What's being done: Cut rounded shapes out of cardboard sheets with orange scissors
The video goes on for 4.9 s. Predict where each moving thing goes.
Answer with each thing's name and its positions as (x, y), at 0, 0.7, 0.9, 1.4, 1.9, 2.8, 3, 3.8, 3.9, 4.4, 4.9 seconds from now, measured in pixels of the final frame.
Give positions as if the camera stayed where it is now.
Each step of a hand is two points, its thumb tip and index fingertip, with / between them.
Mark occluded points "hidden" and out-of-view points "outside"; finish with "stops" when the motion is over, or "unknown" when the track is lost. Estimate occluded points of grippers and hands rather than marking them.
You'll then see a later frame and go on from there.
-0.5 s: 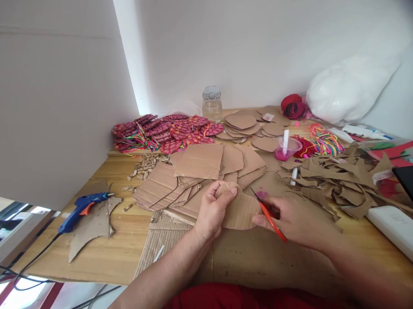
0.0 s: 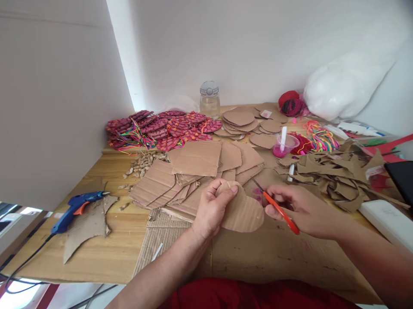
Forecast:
orange scissors: (277, 209) (268, 212) (267, 211) (268, 211) (269, 211) (278, 213) (287, 197) (275, 178) (273, 177) (267, 186) (271, 182)
heart-shaped cardboard piece: (242, 209) (240, 213) (240, 213) (241, 214) (241, 214) (246, 220) (246, 216) (243, 191) (243, 189) (246, 185) (253, 181)
left hand: (238, 186)/(234, 191) (241, 188)/(237, 192) (241, 188)/(236, 192) (243, 189)/(236, 194) (243, 189)/(237, 193) (249, 194)/(242, 197) (245, 191)/(241, 192) (239, 187)/(230, 170) (238, 186)/(228, 169) (238, 186)/(224, 165) (244, 191)/(222, 162)
right hand: (261, 211)/(274, 213) (251, 212)/(266, 216) (250, 211)/(264, 215) (252, 211)/(268, 213) (253, 211)/(268, 214) (261, 213)/(283, 217) (270, 201)/(284, 209) (257, 178)/(262, 183) (256, 177)/(260, 181) (252, 184)/(256, 187) (259, 178)/(259, 182)

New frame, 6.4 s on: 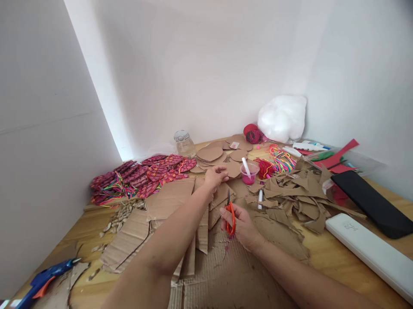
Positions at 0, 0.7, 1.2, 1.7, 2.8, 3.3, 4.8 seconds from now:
orange scissors: (230, 215) (232, 214) (231, 213) (229, 213) (227, 218) (226, 221) (223, 225)
square cardboard sheet: (168, 199) (168, 199) (168, 199) (168, 199) (168, 199) (183, 200) (186, 196)
stack of cardboard sheets: (158, 228) (158, 228) (158, 228) (158, 228) (179, 232) (187, 232) (185, 231)
left hand: (228, 168)/(226, 166) (231, 173)/(228, 169) (231, 174)/(226, 173) (142, 195)/(143, 194) (149, 235)/(132, 224) (164, 236)/(143, 223) (157, 223)/(157, 221)
right hand: (221, 208)/(224, 216) (222, 205)/(225, 215) (222, 207)/(225, 216) (219, 210)/(222, 218) (215, 217)/(220, 221) (213, 223)/(219, 222) (210, 231)/(218, 225)

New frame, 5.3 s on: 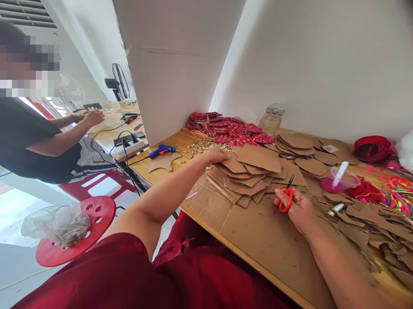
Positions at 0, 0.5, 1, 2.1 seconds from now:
orange scissors: (286, 196) (285, 196) (286, 197) (316, 196)
square cardboard sheet: (260, 158) (260, 159) (260, 158) (275, 160)
stack of cardboard sheets: (249, 178) (250, 178) (252, 180) (267, 182)
left hand: (232, 154)/(229, 154) (226, 164)/(226, 159) (236, 180)/(228, 160) (248, 200)/(245, 169)
right hand: (273, 191)/(278, 195) (275, 189)/(277, 197) (275, 189)/(279, 198) (311, 184)/(308, 189)

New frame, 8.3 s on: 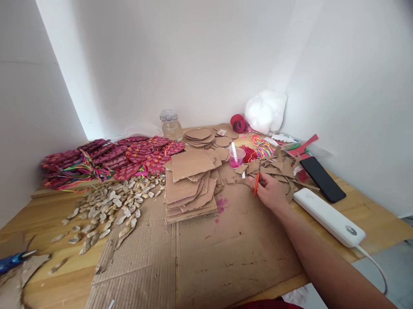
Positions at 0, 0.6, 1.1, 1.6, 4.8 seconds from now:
orange scissors: (257, 181) (216, 245) (208, 249) (211, 248) hidden
pile of cardboard scraps: (277, 172) (267, 172) (263, 168) (268, 174) (269, 175)
right hand: (248, 177)/(252, 184) (213, 244)/(215, 244) (246, 181)/(244, 179) (278, 163)/(279, 162) unknown

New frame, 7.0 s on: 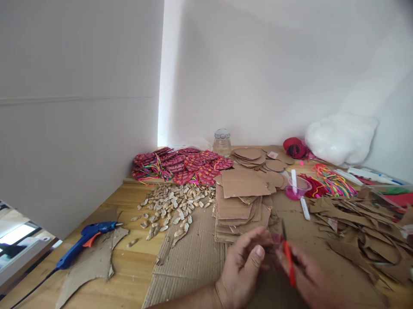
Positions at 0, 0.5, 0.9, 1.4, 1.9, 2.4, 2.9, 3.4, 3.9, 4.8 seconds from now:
orange scissors: (288, 256) (279, 188) (310, 184) (324, 203) (296, 225) (292, 227) (296, 227) (304, 224) (291, 230) (266, 248)
square cardboard sheet: (245, 183) (243, 182) (252, 183) (241, 196) (249, 200) (242, 205) (244, 200) (256, 195) (245, 204) (222, 195)
left hand: (262, 247)/(264, 230) (289, 290)/(270, 291) (257, 245)/(264, 236) (225, 204)/(221, 198) (243, 224)/(242, 223) (238, 217)/(232, 212) unknown
right hand: (281, 246)/(280, 260) (262, 189)/(273, 192) (290, 189)/(303, 190) (305, 194)/(299, 206) (272, 216)/(273, 220) (271, 221)/(271, 230) (274, 219)/(275, 232) (280, 215)/(285, 225) (268, 223)/(271, 234) (258, 243)/(268, 247)

